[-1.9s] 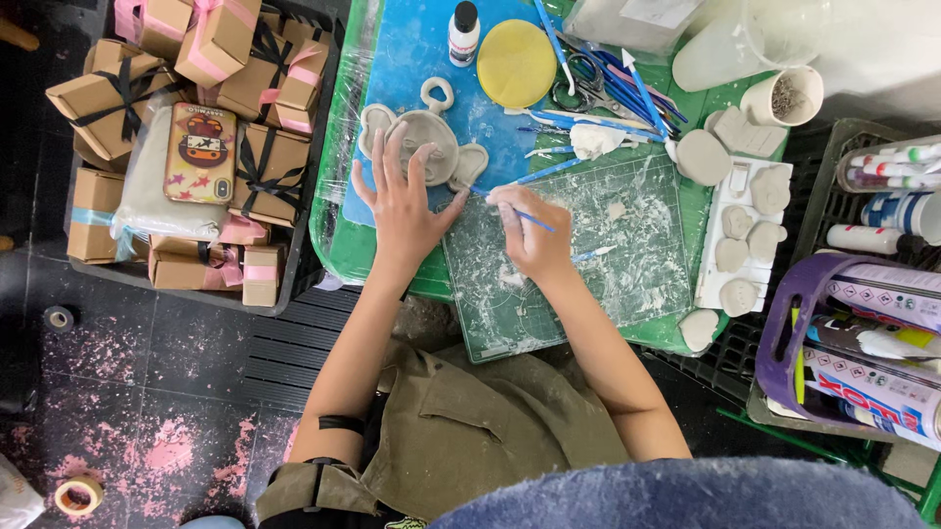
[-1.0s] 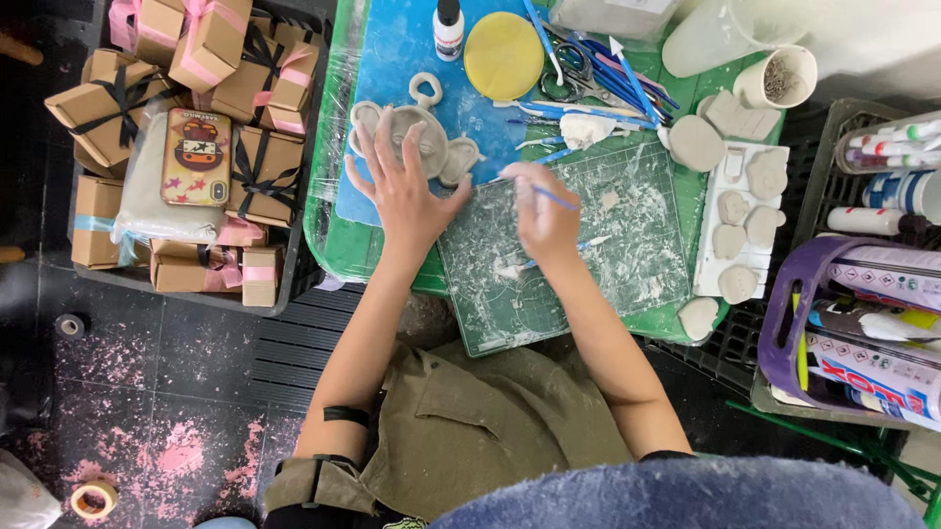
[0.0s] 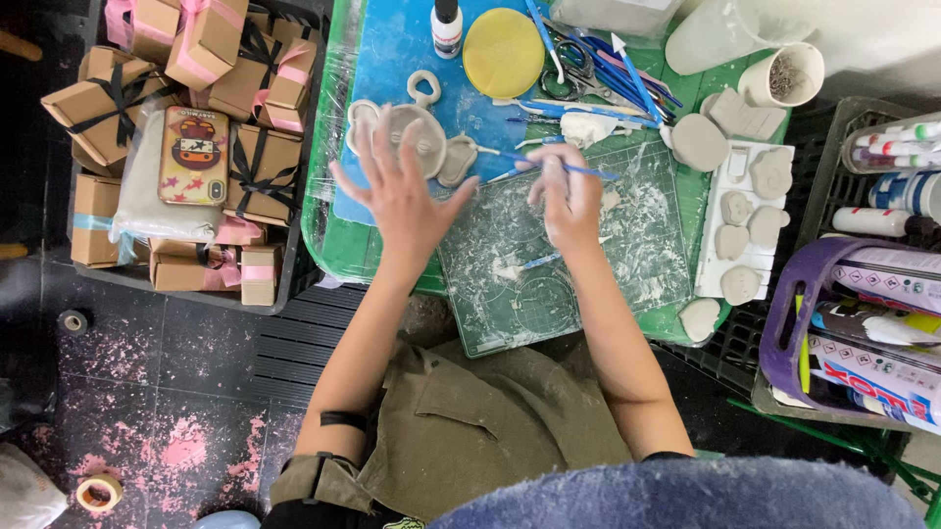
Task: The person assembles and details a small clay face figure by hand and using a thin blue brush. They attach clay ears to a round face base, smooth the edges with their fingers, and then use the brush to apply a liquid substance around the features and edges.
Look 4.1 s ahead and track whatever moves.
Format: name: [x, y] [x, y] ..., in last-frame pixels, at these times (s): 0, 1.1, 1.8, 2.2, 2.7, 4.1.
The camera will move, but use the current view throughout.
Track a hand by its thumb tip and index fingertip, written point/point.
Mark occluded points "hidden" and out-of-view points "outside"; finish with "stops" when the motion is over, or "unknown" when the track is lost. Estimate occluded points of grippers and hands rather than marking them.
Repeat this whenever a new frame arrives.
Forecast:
thin blue paintbrush: [541, 160] [538, 168] [502, 180] [672, 154] [821, 3] [500, 183]
left hand: [477, 176]/[415, 130] [455, 184]/[399, 139] stops
right hand: [551, 155]/[536, 155] [517, 155]/[506, 164] [491, 173]/[483, 179] [664, 153]/[661, 134] [807, 10]/[820, 8] [490, 178]/[487, 178]

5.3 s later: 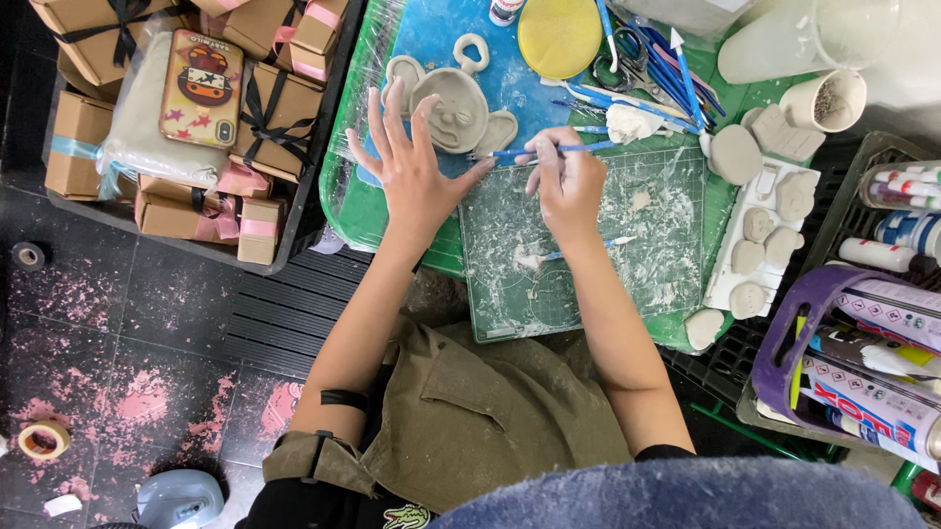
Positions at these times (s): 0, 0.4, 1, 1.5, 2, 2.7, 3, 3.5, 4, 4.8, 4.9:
thin blue paintbrush: [544, 151] [542, 123] [605, 143] [581, 154] [548, 160] [503, 182] [526, 179] [577, 168] [546, 165] [623, 162] [656, 169]
right hand: [544, 138]/[532, 146] [556, 105]/[542, 117] [628, 126]/[607, 134] [590, 140]/[574, 146] [551, 148]/[544, 151] [487, 174]/[495, 168] [510, 169]/[514, 169] [573, 160]/[561, 159] [551, 156]/[537, 158] [631, 154]/[613, 156] [670, 162]/[648, 161]

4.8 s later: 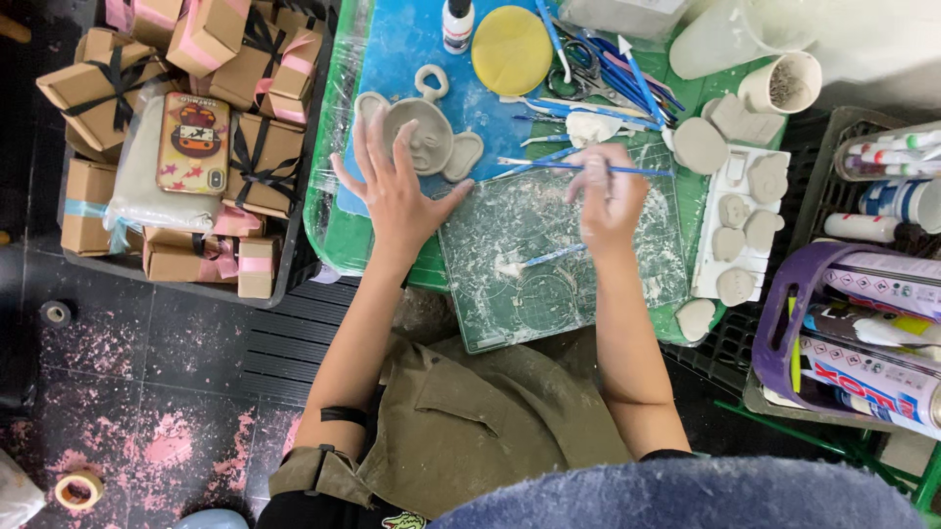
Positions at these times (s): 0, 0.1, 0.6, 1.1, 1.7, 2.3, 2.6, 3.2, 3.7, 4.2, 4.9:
thin blue paintbrush: [584, 166] [615, 169] [649, 196] [640, 202] [646, 205] [910, 62] [832, 21] [819, 7] [832, 9] [629, 74] [378, 91]
left hand: [470, 184]/[411, 128] [468, 179]/[409, 126] [492, 150]/[437, 91] [494, 146]/[437, 88] [494, 141]/[433, 69] [369, 151]/[335, 105] [374, 154]/[360, 114] [369, 156]/[353, 117] [364, 153]/[348, 116] stops
right hand: [590, 158]/[574, 162] [626, 161]/[607, 163] [670, 189]/[651, 191] [659, 194]/[638, 195] [661, 199]/[641, 199] [911, 69]/[915, 59] [832, 29]/[835, 19] outside/[823, 3] [836, 12]/[819, 17] [653, 67]/[635, 74] [363, 83]/[370, 90]

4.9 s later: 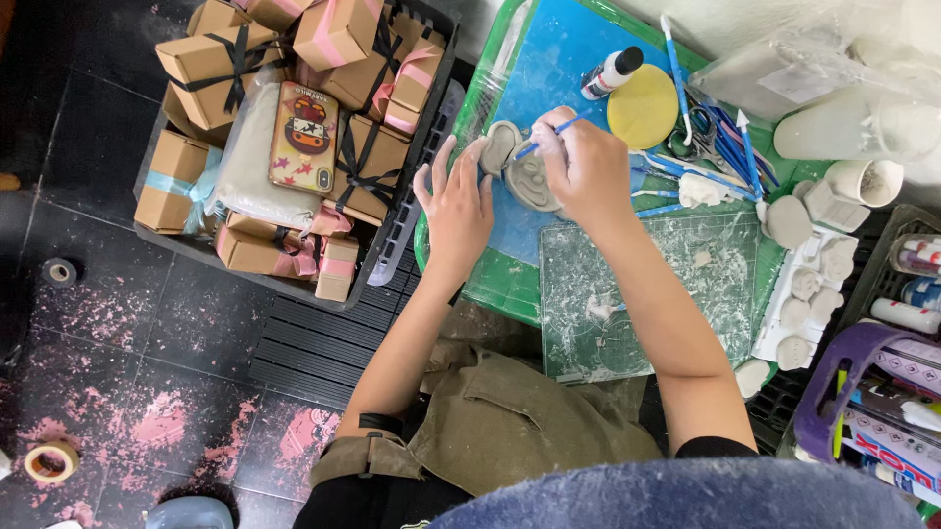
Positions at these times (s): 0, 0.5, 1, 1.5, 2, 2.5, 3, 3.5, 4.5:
thin blue paintbrush: [550, 134] [541, 128] [549, 110] [517, 134] [534, 156] [647, 161] [649, 162] [596, 147] outside
left hand: [487, 180]/[479, 142] [487, 180]/[480, 141] [489, 179]/[481, 143] [489, 180]/[481, 144] [489, 180]/[479, 145] [494, 184]/[483, 152] [484, 182]/[474, 125] [500, 181]/[479, 118] [496, 166]/[481, 118]
right hand: [541, 124]/[539, 130] [535, 115]/[537, 119] [538, 101]/[539, 106] [506, 127]/[512, 127] [529, 145]/[529, 148] [673, 149]/[649, 151] [660, 156]/[637, 149] [628, 148]/[607, 144] outside

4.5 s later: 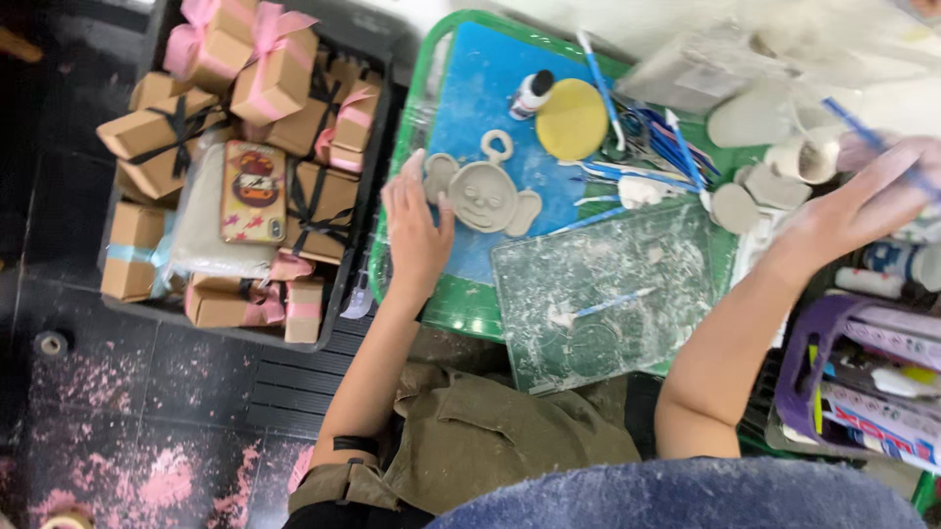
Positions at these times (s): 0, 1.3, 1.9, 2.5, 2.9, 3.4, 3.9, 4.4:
thin blue paintbrush: [879, 144] [869, 196] [516, 173] [508, 164] [484, 159] [479, 127] [451, 116] [460, 174]
left hand: [442, 195]/[419, 153] [445, 189]/[428, 152] [438, 194]/[419, 153] [439, 193]/[421, 151] [440, 191]/[420, 148] [438, 192]/[421, 148] [429, 199]/[406, 153] [432, 207]/[405, 166]
right hand: [897, 150]/[876, 146] [880, 208]/[853, 195] [507, 168]/[504, 165] [496, 158]/[494, 155] [478, 149]/[480, 148] [460, 119]/[467, 126] [431, 110]/[446, 117] [442, 166]/[456, 169]

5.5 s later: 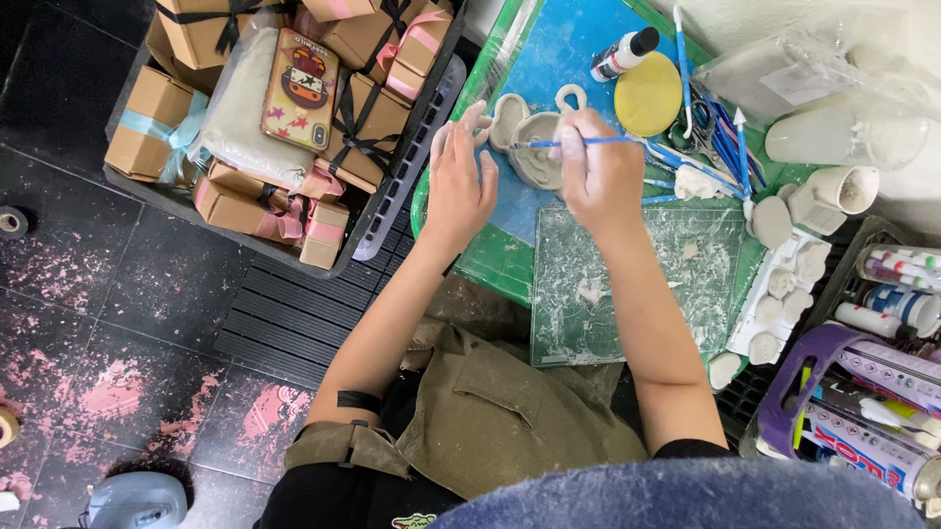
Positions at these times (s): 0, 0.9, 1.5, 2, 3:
thin blue paintbrush: [573, 143] [519, 217] [529, 221] [854, 201] [742, 311]
left hand: [485, 156]/[479, 105] [485, 157]/[483, 108] [485, 168]/[490, 119] [473, 164]/[469, 114] [517, 158]/[522, 119]
right hand: [564, 128]/[555, 134] [510, 217]/[513, 205] [516, 211]/[526, 204] [860, 193]/[867, 192] [749, 307]/[733, 295]

